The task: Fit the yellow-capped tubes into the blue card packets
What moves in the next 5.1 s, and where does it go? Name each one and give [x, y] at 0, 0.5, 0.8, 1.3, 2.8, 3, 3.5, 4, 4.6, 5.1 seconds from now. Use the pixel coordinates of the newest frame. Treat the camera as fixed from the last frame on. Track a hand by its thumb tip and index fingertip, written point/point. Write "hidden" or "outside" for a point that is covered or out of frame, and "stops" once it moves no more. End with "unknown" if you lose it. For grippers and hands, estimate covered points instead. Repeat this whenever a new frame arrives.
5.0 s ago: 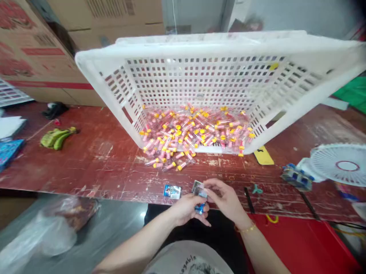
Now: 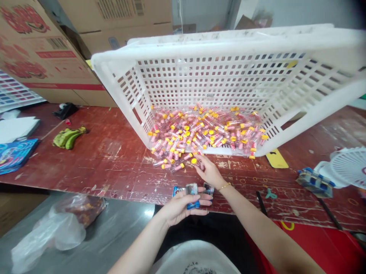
stack of blue card packets: [192, 196] [206, 197] [206, 199] [204, 198] [208, 200] [207, 197] [209, 198] [218, 193] [218, 196] [218, 212]
yellow-capped pink tube: [196, 161] [224, 187] [222, 185] [222, 180] [233, 190] [242, 182] [226, 184] [232, 194] [234, 193] hidden
left hand: [200, 196]/[206, 192] [218, 200]/[215, 196] [217, 198]/[216, 197] [221, 206]/[212, 201] [219, 199]/[217, 198] [221, 203]/[215, 200] [225, 201]/[220, 198] [235, 195]/[233, 195] [235, 199]/[231, 197] [230, 210]/[229, 206]
right hand: [197, 167]/[194, 157] [225, 186]/[228, 183] [223, 184]/[227, 182] [223, 186]/[225, 179] [223, 187]/[233, 185] [242, 172]/[247, 175] [226, 181]/[232, 181] [220, 206]/[232, 186] [226, 204]/[232, 189] unknown

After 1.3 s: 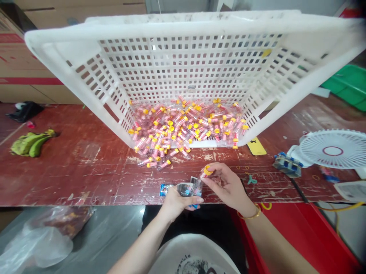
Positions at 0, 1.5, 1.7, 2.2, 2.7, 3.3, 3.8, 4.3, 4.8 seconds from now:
stack of blue card packets: [189, 194] [193, 196] [191, 193] [193, 194] [202, 188] [201, 190] [203, 205] [203, 202] [195, 193]
yellow-capped pink tube: [204, 174] [216, 183] [224, 174] [208, 178] [215, 187] [216, 186] hidden hidden hidden
left hand: [204, 200]/[197, 195] [202, 193]/[202, 192] [205, 197]/[200, 195] [207, 195]/[204, 192] [217, 188]/[216, 188] [217, 192]/[215, 189] [214, 202]/[214, 198] [212, 197]/[209, 199] [203, 186]/[202, 187]
right hand: [206, 180]/[207, 173] [206, 181]/[216, 178] [223, 164]/[228, 167] [207, 176]/[213, 174] [204, 200]/[215, 179] [209, 198]/[215, 182] unknown

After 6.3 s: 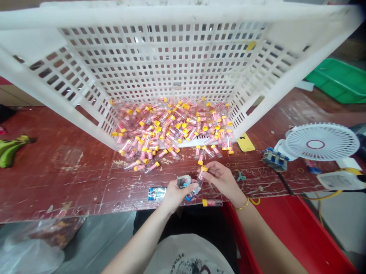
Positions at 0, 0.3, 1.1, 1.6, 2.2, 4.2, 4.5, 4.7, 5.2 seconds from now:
stack of blue card packets: [186, 186] [186, 188] [187, 201] [188, 203] [190, 204] [184, 219] [183, 221] [175, 223] [181, 215]
yellow-capped pink tube: [201, 176] [201, 180] [196, 199] [203, 202] [206, 201] hidden hidden hidden hidden
yellow-capped pink tube: [212, 203] [212, 203] [212, 203] [212, 203] [212, 203] [212, 203] [212, 203] [212, 203] [211, 190]
left hand: [199, 185]/[196, 183] [199, 185]/[199, 185] [196, 189]/[201, 196] [203, 207]/[204, 204] [205, 207]/[206, 205] [194, 220]/[197, 211] [193, 223]/[193, 214] [187, 223]/[186, 218] [191, 216]/[189, 210]
right hand: [203, 174]/[206, 171] [206, 176]/[207, 176] [185, 220]/[195, 191] [192, 216]/[204, 195] [193, 216]/[205, 193] unknown

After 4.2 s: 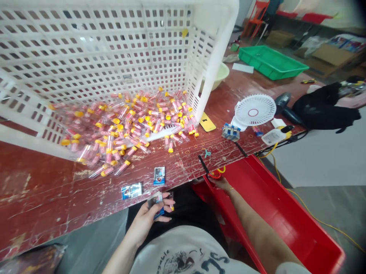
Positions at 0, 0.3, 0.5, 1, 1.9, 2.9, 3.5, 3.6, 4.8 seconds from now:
stack of blue card packets: [156, 205] [155, 208] [149, 212] [151, 202] [151, 173] [152, 171] [157, 172] [164, 173] [179, 175]
yellow-capped pink tube: [172, 202] [172, 202] [172, 202] [171, 186] [168, 147] [168, 168] [174, 166] [197, 163] hidden
left hand: [165, 202]/[169, 195] [164, 205]/[166, 198] [160, 208]/[161, 204] [160, 200]/[161, 196] [160, 167]/[163, 168] [161, 166]/[165, 165] [166, 166]/[171, 167] [167, 165]/[174, 166] [191, 176]/[193, 175]

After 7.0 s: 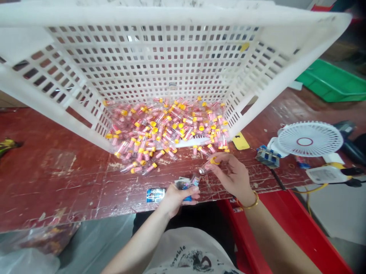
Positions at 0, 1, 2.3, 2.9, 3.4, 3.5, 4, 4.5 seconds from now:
stack of blue card packets: [185, 190] [189, 188] [195, 196] [192, 193] [192, 192] [191, 191] [189, 193] [190, 197]
yellow-capped pink tube: [207, 166] [204, 183] hidden hidden hidden hidden hidden hidden
left hand: [199, 188]/[196, 189] [203, 185]/[202, 185] [206, 195]/[204, 190] [203, 190]/[200, 185] [202, 188]/[200, 184] [199, 186]/[198, 182] [199, 188]/[199, 188] [198, 193]/[197, 191]
right hand: [211, 167]/[215, 166] [196, 194]/[204, 176] [241, 203]/[243, 204] [333, 129]/[328, 135] [332, 130]/[327, 136] [344, 133]/[345, 135] [214, 155]/[214, 150] [219, 166]/[224, 152]

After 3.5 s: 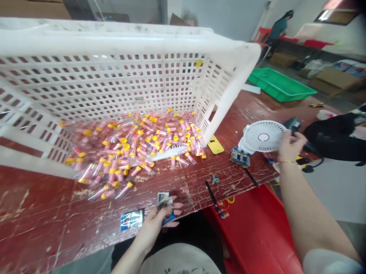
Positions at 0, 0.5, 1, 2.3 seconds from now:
stack of blue card packets: [166, 211] [163, 215] [164, 220] [166, 219]
yellow-capped pink tube: hidden hidden [193, 170] [180, 193]
small white desk fan: [264, 137] [259, 145] stops
left hand: [173, 205]/[175, 198] [172, 208]/[175, 206] [171, 214]/[173, 210] [178, 218]/[176, 217]
right hand: [290, 132]/[292, 133] [192, 165]/[191, 159] [191, 179]/[196, 163] [180, 203]/[182, 193]

